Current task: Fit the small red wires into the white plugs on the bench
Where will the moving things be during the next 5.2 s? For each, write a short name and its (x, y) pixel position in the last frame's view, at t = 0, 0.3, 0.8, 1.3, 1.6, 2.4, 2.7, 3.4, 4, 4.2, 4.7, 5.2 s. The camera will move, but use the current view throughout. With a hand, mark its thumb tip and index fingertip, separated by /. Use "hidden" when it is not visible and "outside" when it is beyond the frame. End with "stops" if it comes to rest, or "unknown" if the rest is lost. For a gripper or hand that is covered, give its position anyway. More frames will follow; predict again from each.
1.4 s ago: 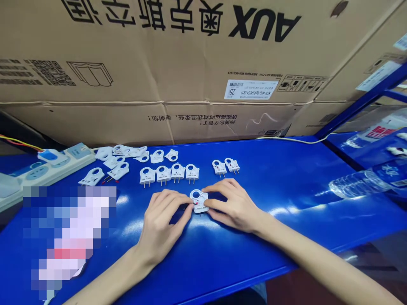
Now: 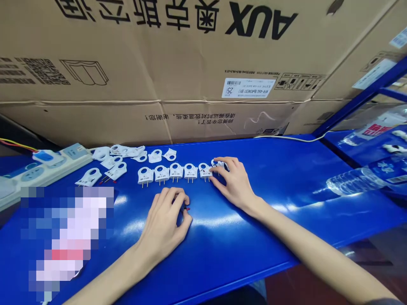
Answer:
white plug with ring handle: (190, 171) (190, 171) (198, 189) (196, 194) (194, 198) (197, 190) (201, 186) (199, 189) (195, 199) stops
left hand: (182, 208)/(187, 207) (182, 204)/(186, 206) (183, 200)/(186, 202) (185, 200)/(188, 202) (185, 200)/(189, 202) (181, 198)/(184, 200) (183, 202)/(184, 203) (185, 202)/(187, 201) stops
right hand: (211, 176)/(211, 171) (205, 187)/(198, 174) (200, 202)/(197, 197) (204, 202)/(200, 198) (203, 205)/(197, 202) (207, 198)/(201, 195) (210, 194)/(205, 191) (207, 198)/(203, 194) (205, 205)/(200, 202) stops

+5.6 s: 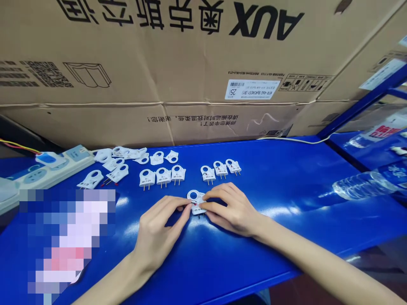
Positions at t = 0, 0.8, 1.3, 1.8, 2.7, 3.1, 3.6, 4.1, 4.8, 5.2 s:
white plug with ring handle: (196, 202) (197, 201) (195, 179) (193, 174) stops
white plug with ring handle: (178, 173) (178, 173) (178, 173) (178, 173) (192, 194) (189, 195) (189, 197) (189, 194) (179, 178) (177, 178)
small red wire: (194, 202) (194, 200) hidden hidden (192, 177) (192, 177) (192, 177) (192, 177) hidden hidden
small red wire: hidden hidden hidden (188, 208) (185, 201) (187, 198) (187, 199) (188, 195) (176, 179) hidden
left hand: (188, 206)/(193, 205) (188, 207)/(195, 201) (188, 207)/(189, 196) (184, 207)/(188, 206) (183, 203)/(186, 199) (181, 201)/(187, 200) (182, 203)/(188, 201) (181, 201)/(186, 193) (177, 207)/(180, 209) (177, 212)/(181, 214)
right hand: (206, 209)/(201, 206) (207, 209)/(202, 205) (201, 186)/(200, 182) (199, 182)/(193, 174) (202, 201)/(195, 198) (200, 203)/(192, 201) (199, 205)/(191, 202) (199, 203)/(192, 200) (185, 186)/(182, 182) (185, 184)/(182, 180)

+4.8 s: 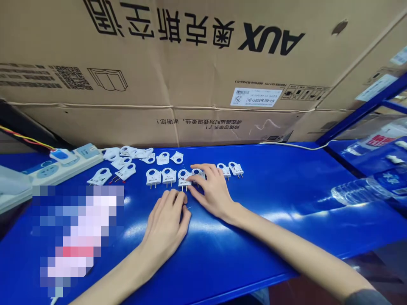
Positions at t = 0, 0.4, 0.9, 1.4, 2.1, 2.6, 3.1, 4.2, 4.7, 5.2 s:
white plug with ring handle: (169, 175) (169, 175) (169, 175) (196, 184) (197, 203) (200, 201) (199, 201) (197, 199) (198, 194) (197, 193)
small red wire: hidden hidden hidden hidden hidden (187, 205) (190, 203) (196, 200) (196, 196) (195, 196)
left hand: (183, 205)/(186, 207) (183, 210)/(187, 212) (179, 210)/(185, 211) (183, 203)/(189, 204) (191, 203)/(195, 204) (182, 203)/(185, 204) (187, 202)/(190, 205) (191, 200)/(196, 199) (192, 199)/(191, 200) (192, 197)/(189, 199)
right hand: (191, 185)/(188, 181) (190, 183)/(187, 179) (173, 184)/(172, 179) (202, 193)/(197, 189) (203, 211)/(201, 207) (207, 209)/(205, 205) (206, 211)/(203, 205) (204, 208)/(201, 203) (206, 202)/(204, 200) (207, 200)/(204, 199)

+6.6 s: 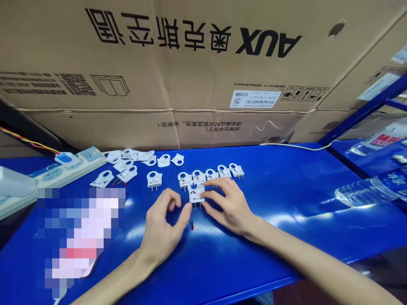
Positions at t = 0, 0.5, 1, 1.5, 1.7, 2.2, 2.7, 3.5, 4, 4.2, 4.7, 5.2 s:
white plug with ring handle: (196, 193) (170, 180) stops
white plug with ring handle: (155, 179) (155, 179) (155, 179) (155, 179) (151, 174) (209, 195) (209, 206) (203, 209) (202, 213) (202, 210) stops
small red wire: (191, 225) hidden hidden hidden hidden hidden (192, 219) (198, 212) (201, 208) stops
left hand: (188, 203)/(180, 211) (211, 242)/(202, 252) (210, 243)/(202, 253) (210, 243)/(201, 253) (208, 241)/(201, 252) (189, 218)/(192, 221) (186, 216)/(191, 217) (194, 211)/(197, 215) (198, 208)/(198, 210) (198, 207)/(196, 208) stops
right hand: (204, 200)/(201, 196) (174, 187)/(175, 183) (173, 187)/(172, 183) (155, 185)/(155, 180) (154, 182)/(155, 179) (213, 205)/(209, 202) (214, 219)/(212, 203) (208, 223)/(204, 202) (204, 226)/(199, 200) (205, 222)/(200, 197) (208, 218)/(202, 196) (207, 218)/(200, 196)

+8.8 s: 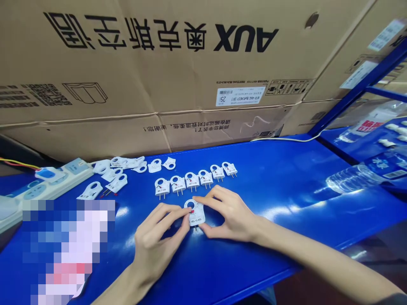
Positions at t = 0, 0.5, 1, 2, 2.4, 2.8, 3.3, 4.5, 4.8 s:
white plug with ring handle: (195, 213) (195, 212) (196, 210) (171, 197) (141, 190) stops
left hand: (187, 215)/(194, 212) (187, 216)/(193, 213) (184, 216)/(196, 208) (218, 273)/(206, 277) (221, 285)/(208, 283) (202, 260)/(198, 254) (184, 261)/(176, 230) (181, 257)/(175, 227) (177, 260)/(176, 232)
right hand: (201, 223)/(192, 200) (201, 222)/(193, 200) (201, 218)/(194, 198) (171, 214)/(172, 204) (138, 200)/(142, 192) (168, 207)/(164, 192) (225, 249)/(221, 218) (223, 245)/(220, 214) (226, 248)/(225, 213)

